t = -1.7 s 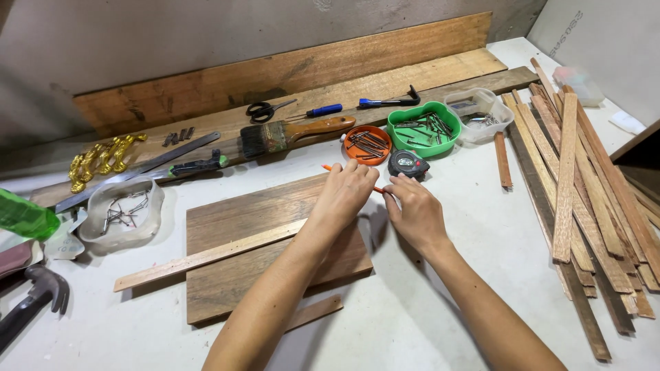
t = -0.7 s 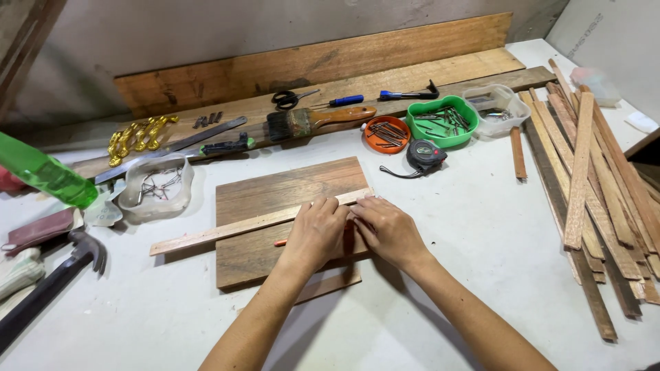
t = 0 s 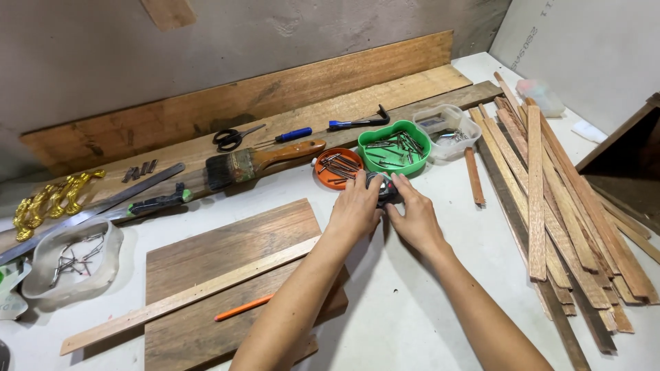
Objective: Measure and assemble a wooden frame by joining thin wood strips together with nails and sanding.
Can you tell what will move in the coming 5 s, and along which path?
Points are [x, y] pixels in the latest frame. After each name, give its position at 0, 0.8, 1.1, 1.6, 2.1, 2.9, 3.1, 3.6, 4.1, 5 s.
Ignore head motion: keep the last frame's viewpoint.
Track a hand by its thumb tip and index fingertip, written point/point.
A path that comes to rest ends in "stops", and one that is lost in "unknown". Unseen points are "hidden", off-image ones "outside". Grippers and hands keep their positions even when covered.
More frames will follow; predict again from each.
black and green tape measure: [384, 190] [323, 232] [265, 283] [213, 354] [210, 368] [193, 366] [197, 361] [176, 360] [224, 310] [253, 260]
left hand: [378, 214]/[379, 177] [328, 250]/[317, 207] [253, 276]/[274, 262] [200, 311]/[236, 316] [180, 328]/[224, 328] [177, 364]/[221, 330] [177, 350]/[222, 336] [185, 351]/[194, 340] [239, 314]/[250, 287] [270, 275]/[264, 248]
right hand: [389, 207]/[394, 176] [348, 234]/[348, 206] [296, 282]/[289, 250] [263, 347]/[251, 295] [268, 323]/[262, 309] [251, 329]/[248, 330] [251, 326]/[249, 325] [272, 303]/[266, 307] [285, 276]/[283, 265] [312, 247]/[307, 239]

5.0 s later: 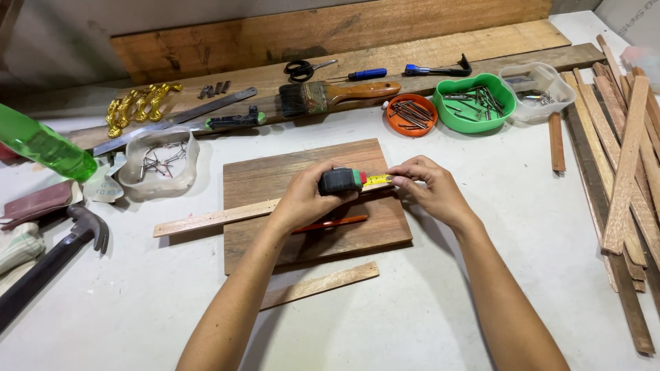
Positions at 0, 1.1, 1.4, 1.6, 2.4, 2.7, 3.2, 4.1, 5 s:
black and green tape measure: [340, 181] [345, 178] [347, 179] [346, 179] [300, 191] [300, 191] [275, 197] [258, 199] [264, 198]
left hand: [353, 199]/[349, 174] [356, 195]/[347, 175] [352, 196]/[346, 174] [353, 197]/[345, 176] [310, 209]/[300, 188] [308, 210]/[300, 190] [282, 218]/[277, 194] [268, 219]/[260, 202] [270, 219]/[262, 201]
right hand: [394, 181]/[387, 174] [393, 186]/[383, 169] [378, 192]/[368, 175] [378, 191]/[367, 177] [371, 190]/[366, 178] [339, 199]/[333, 184] [340, 197]/[334, 186] [340, 196]/[338, 184] [287, 233]/[294, 196]

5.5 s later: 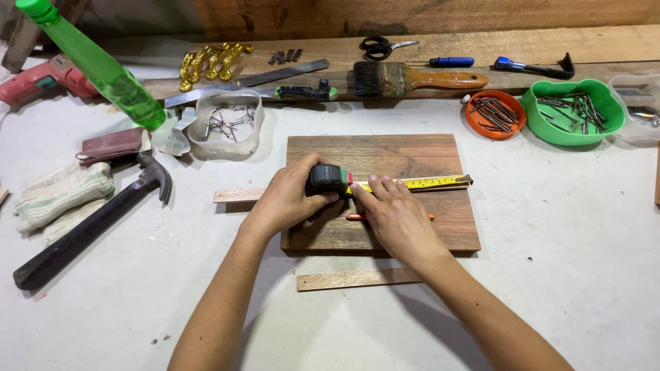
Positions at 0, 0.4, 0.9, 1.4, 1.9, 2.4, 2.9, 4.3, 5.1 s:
orange pencil: [390, 217] [390, 217] [390, 217] [390, 217] [388, 213] [375, 165] [390, 182] [387, 148] [393, 145]
left hand: [335, 201]/[324, 173] [332, 200]/[325, 171] [330, 200]/[329, 171] [336, 204]/[337, 169] [334, 203]/[338, 169] [336, 202]/[341, 169] [338, 202]/[340, 172] [338, 195]/[348, 164] [337, 200]/[342, 176]
right hand: [367, 207]/[359, 184] [384, 200]/[361, 185] [385, 202]/[360, 186] [373, 207]/[362, 181] [379, 222]/[373, 211] [371, 171]/[366, 164] [385, 196]/[379, 180] [361, 165]/[365, 158] [376, 183]/[373, 137]

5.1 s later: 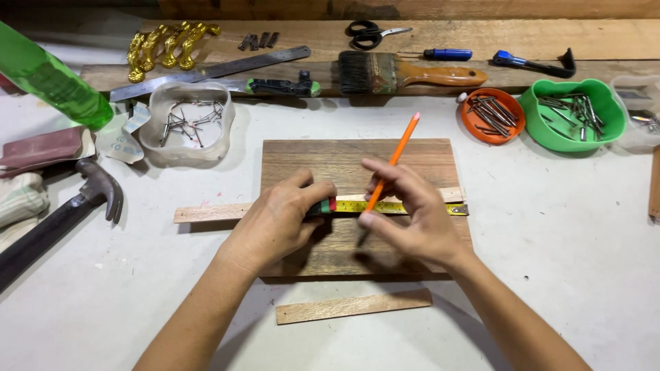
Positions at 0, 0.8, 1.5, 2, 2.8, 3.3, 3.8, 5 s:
orange pencil: [392, 165] [394, 169] [412, 163] [412, 160] [388, 167] [373, 154] [370, 156] [360, 159]
black and green tape measure: [318, 205] [315, 209] [317, 207] [315, 208] [318, 204] [317, 205] [319, 208] [319, 224]
right hand: [370, 209]/[368, 156] [389, 212]/[370, 176] [389, 206]/[385, 164] [387, 209]/[382, 164] [394, 168]/[372, 166] [357, 166]/[354, 163] [347, 177]/[350, 167] [340, 182]/[344, 170]

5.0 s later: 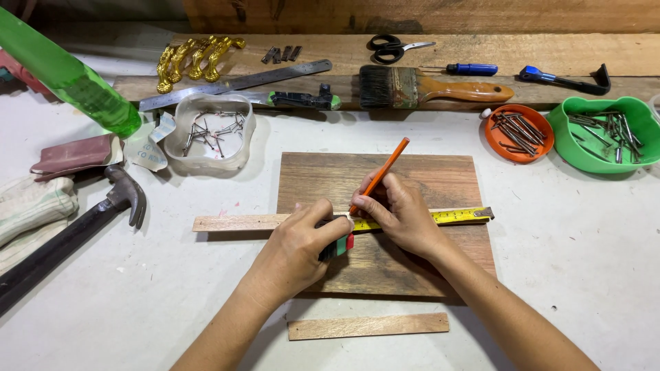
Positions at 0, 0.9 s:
orange pencil: [378, 176] [390, 168]

